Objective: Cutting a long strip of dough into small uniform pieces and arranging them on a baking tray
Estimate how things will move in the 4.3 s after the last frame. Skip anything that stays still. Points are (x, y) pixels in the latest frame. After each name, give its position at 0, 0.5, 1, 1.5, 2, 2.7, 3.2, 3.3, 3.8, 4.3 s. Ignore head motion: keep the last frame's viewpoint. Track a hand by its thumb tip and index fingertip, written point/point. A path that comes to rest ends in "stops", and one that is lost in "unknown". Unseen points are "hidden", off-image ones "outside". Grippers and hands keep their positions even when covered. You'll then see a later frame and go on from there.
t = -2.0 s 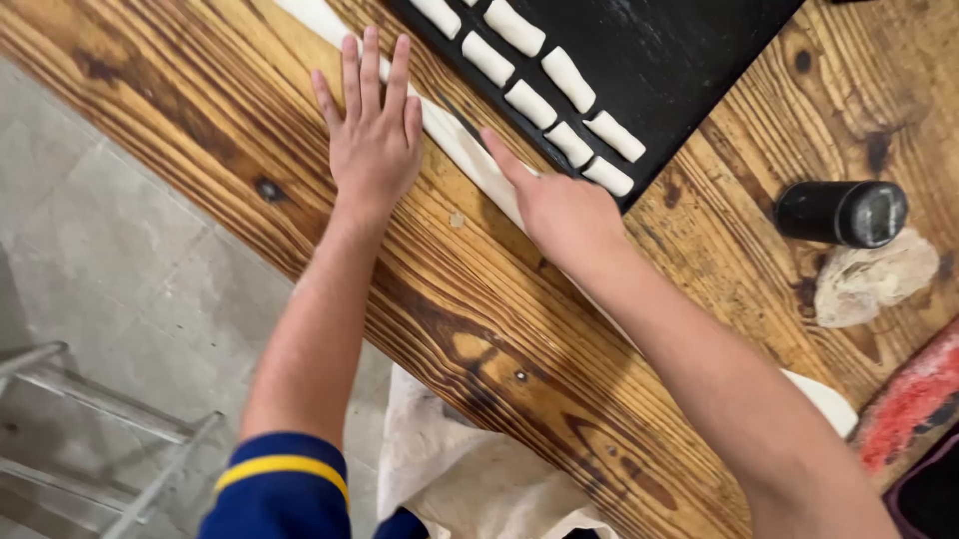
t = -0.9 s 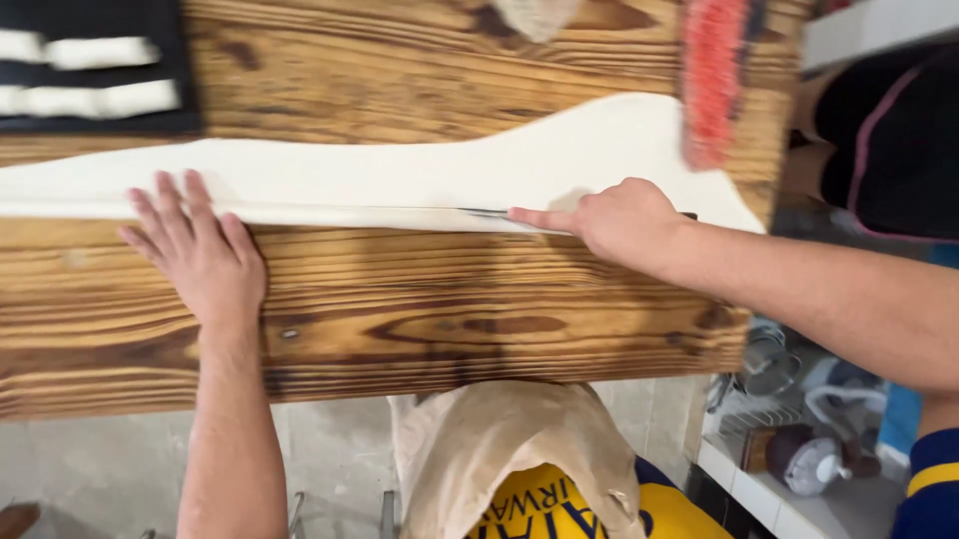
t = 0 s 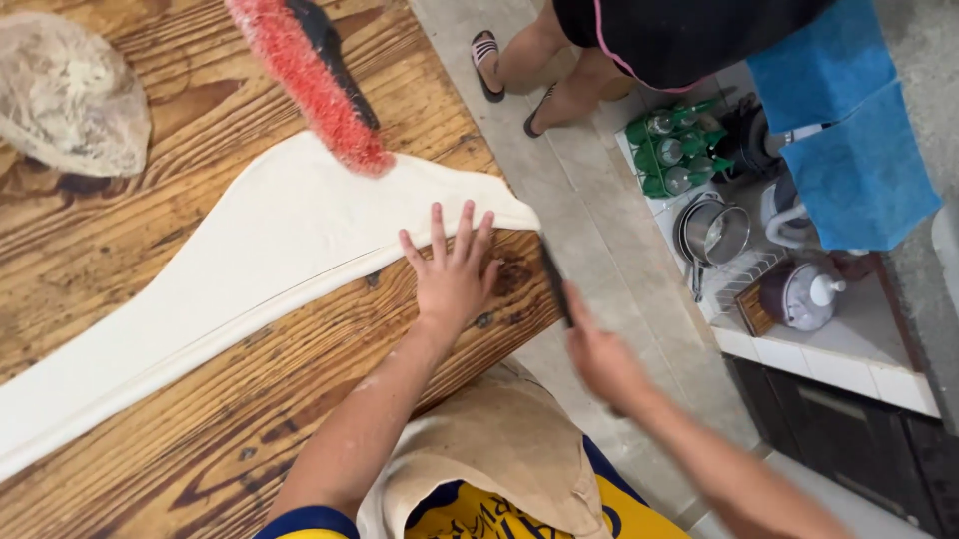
dark-bladed kitchen knife: (556, 284) (519, 203) (556, 273) (589, 337) (423, 330) outside outside outside outside outside
small tapered dough scrap: (526, 216) (526, 216) (529, 218) (562, 163) (114, 446) outside stops
left hand: (497, 265)/(491, 215) (497, 267)/(491, 217) (525, 194)/(515, 159) (549, 165)/(551, 176) (163, 537)/outside outside outside outside outside outside
right hand: (569, 341)/(559, 282) (531, 273)/(532, 217) (549, 299)/(534, 242) (587, 376)/(604, 328) (443, 363)/(430, 307) outside outside outside outside outside

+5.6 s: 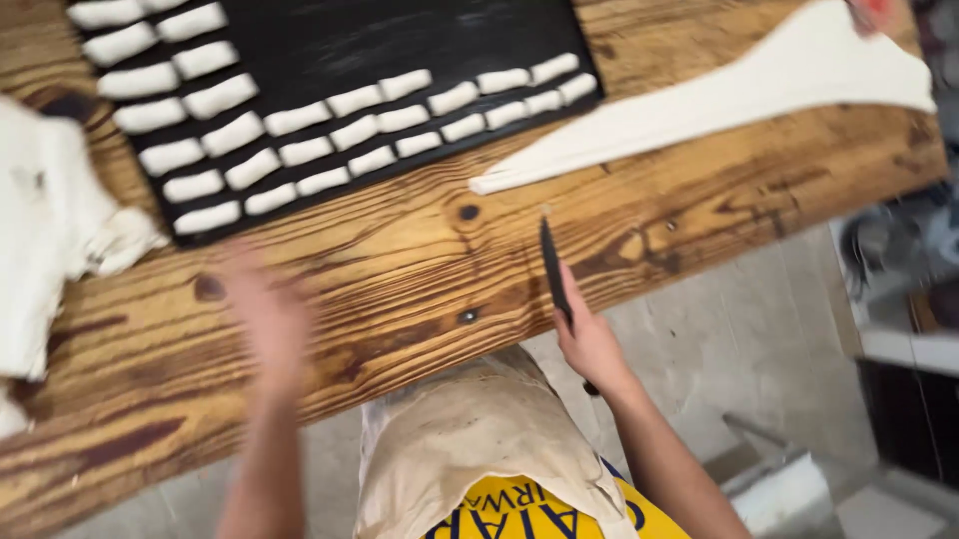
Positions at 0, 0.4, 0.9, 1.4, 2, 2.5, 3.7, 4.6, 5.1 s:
dark-bladed kitchen knife: (556, 277) (537, 205) (599, 187) (684, 150) (742, 134) (840, 96) (932, 89) outside outside
left hand: (285, 281)/(247, 264) (522, 238)/(509, 191) (515, 237)/(510, 192) (518, 237)/(515, 195) (525, 234)/(522, 196) (663, 216)/(658, 186) (861, 134)/(868, 95) (904, 140)/(925, 99) (922, 130)/(926, 94)
right hand: (549, 310)/(555, 253) (544, 251)/(539, 196) (629, 236)/(611, 191) (711, 209)/(696, 164) (767, 188)/(755, 132) (864, 141)/(853, 102) (949, 126)/(948, 87) outside outside

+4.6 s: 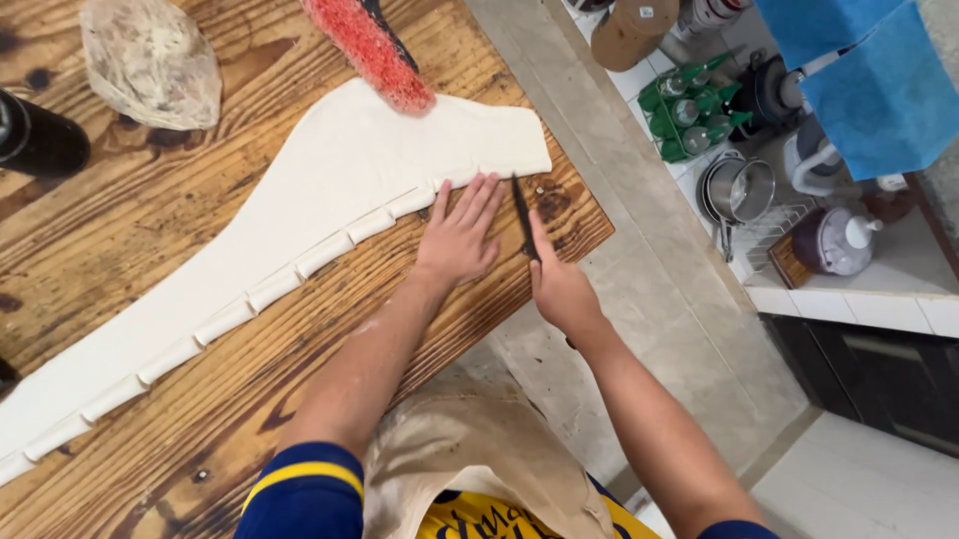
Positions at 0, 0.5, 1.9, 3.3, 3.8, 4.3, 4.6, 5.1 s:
dark-bladed kitchen knife: (524, 219) (533, 217) (420, 319) stops
small rolled dough piece: (54, 439) (54, 439) (54, 439) (54, 439) (54, 439) (54, 439) (55, 430) (112, 503)
left hand: (500, 242)/(502, 186) (489, 244)/(483, 192) outside outside outside outside (16, 529)/outside outside
right hand: (537, 269)/(531, 211) (546, 256)/(535, 207) outside outside outside outside (43, 492)/(9, 452) (102, 513)/(83, 504)

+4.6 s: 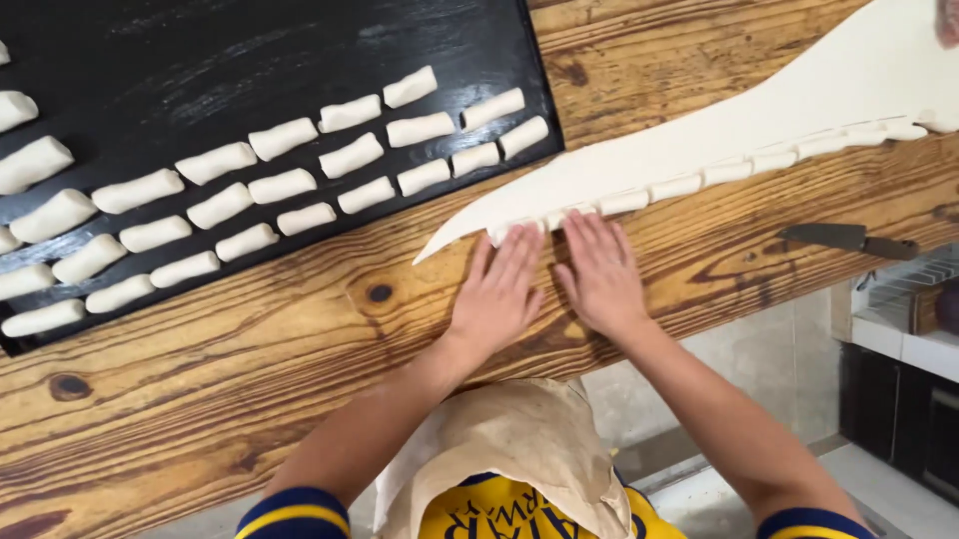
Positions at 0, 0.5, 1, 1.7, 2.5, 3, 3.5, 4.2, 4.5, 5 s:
small rolled dough piece: (515, 231) (444, 317) (435, 226) (420, 83) (366, 335) (379, 364) (394, 371) (136, 143) (155, 144) (126, 148)
small rolled dough piece: (571, 217) (543, 297) (529, 295) (475, 78) stops
small rolled dough piece: (623, 201) (623, 201) (623, 201) (623, 201) (619, 211) (560, 315) (567, 324) (190, 130) (200, 128) (196, 121)
left hand: (542, 291)/(543, 237) (453, 327)/(458, 311) (460, 303)/(461, 264) (422, 99)/(410, 87) (371, 336)/(380, 318) (434, 385)/(425, 350) (409, 396)/(408, 365) (117, 152)/(124, 130) (125, 146)/(143, 132) (549, 298)/(555, 259)
right hand: (554, 267)/(562, 222) (553, 304)/(539, 290) (526, 298)/(521, 257) (479, 77)/(471, 67) (609, 240)/(615, 197) (558, 339)/(549, 302) (567, 336)/(561, 321) (189, 130)/(158, 119) (189, 137)/(171, 114) (570, 314)/(577, 286)

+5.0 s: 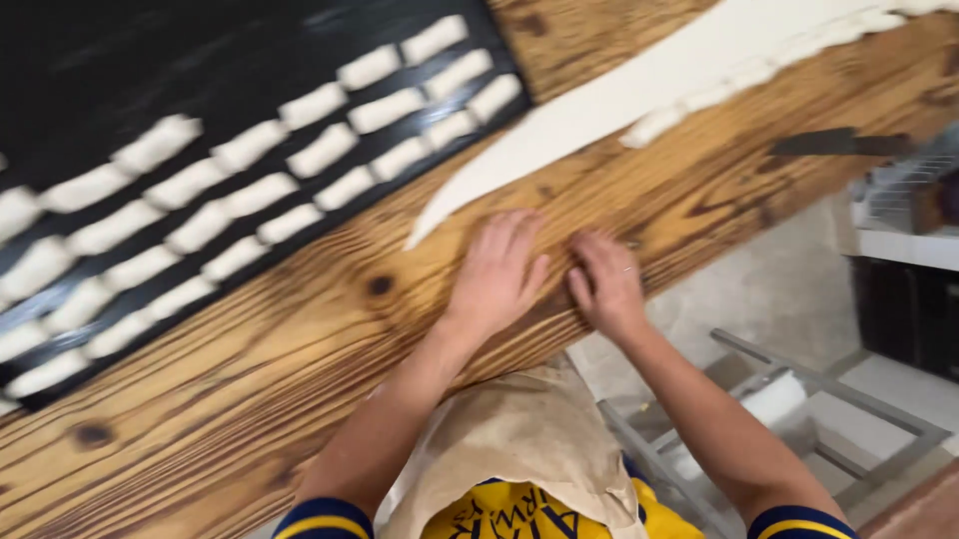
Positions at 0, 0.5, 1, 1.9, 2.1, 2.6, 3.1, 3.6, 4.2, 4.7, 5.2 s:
small rolled dough piece: (653, 126) (636, 104) (518, 278) (441, 281) (294, 173) (230, 98) (239, 103) stops
small rolled dough piece: hidden (673, 89) (625, 218) (629, 197) (482, 124) (278, 75) (296, 63) stops
small rolled dough piece: (747, 75) (747, 75) (747, 75) (747, 75) (747, 75) (747, 75) (747, 75) (740, 70) (589, 236) (568, 252) (546, 269)
small rolled dough piece: (795, 52) (795, 52) (795, 52) (795, 52) (795, 52) (797, 48) (800, 44) (802, 40) (716, 172) (717, 179) (717, 186)
left hand: (544, 256)/(543, 216) (652, 118)/(652, 92) (554, 280)/(543, 255) (452, 288)/(443, 290) (322, 198)/(280, 170) (226, 109)/(224, 84) (428, 169)/(419, 135) (776, 115)/(775, 64) (620, 247)/(622, 219) (634, 197)/(629, 153) (546, 278)/(552, 280)
right hand: (570, 270)/(572, 241) (675, 105)/(680, 81) (628, 233)/(629, 209) (631, 207)/(625, 184) (485, 126)/(457, 109) (278, 81)/(259, 65) (485, 226)/(471, 213) (786, 83)/(797, 35) (723, 183)/(715, 165) (704, 181)/(697, 136) (725, 192)/(713, 181)

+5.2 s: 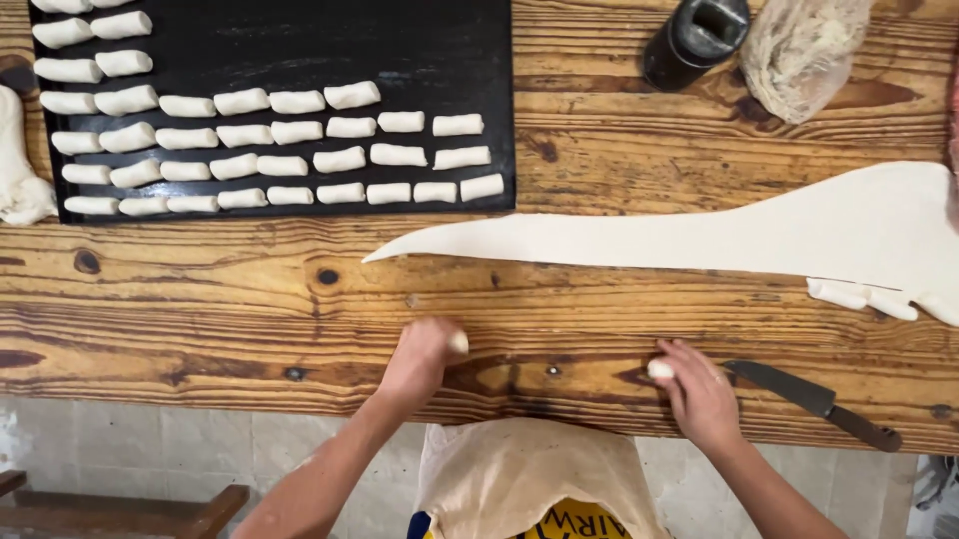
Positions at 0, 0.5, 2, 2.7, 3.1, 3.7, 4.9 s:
small rolled dough piece: (456, 343) (417, 83) (420, 89) (420, 89) (420, 89) (420, 89) hidden
small rolled dough piece: (661, 368) (463, 92) (480, 88) stops
small rolled dough piece: (838, 293) (838, 293) (698, 296) (560, 332) (476, 353) (158, 41) hidden
small rolled dough piece: (893, 304) (893, 304) (712, 301) (674, 340) (652, 363) (274, 76) hidden
left hand: (449, 349)/(451, 354) (406, 90)/(422, 67) (685, 305)/(711, 286) (557, 326)/(546, 277) (495, 375)/(496, 340) (162, 53)/(175, 33) (410, 305)/(413, 284)
right hand: (662, 377)/(657, 361) (465, 104)/(460, 85) (737, 318)/(730, 308) (621, 334)/(623, 288) (646, 373)/(648, 347) (277, 83)/(264, 61) (891, 382)/(949, 367)

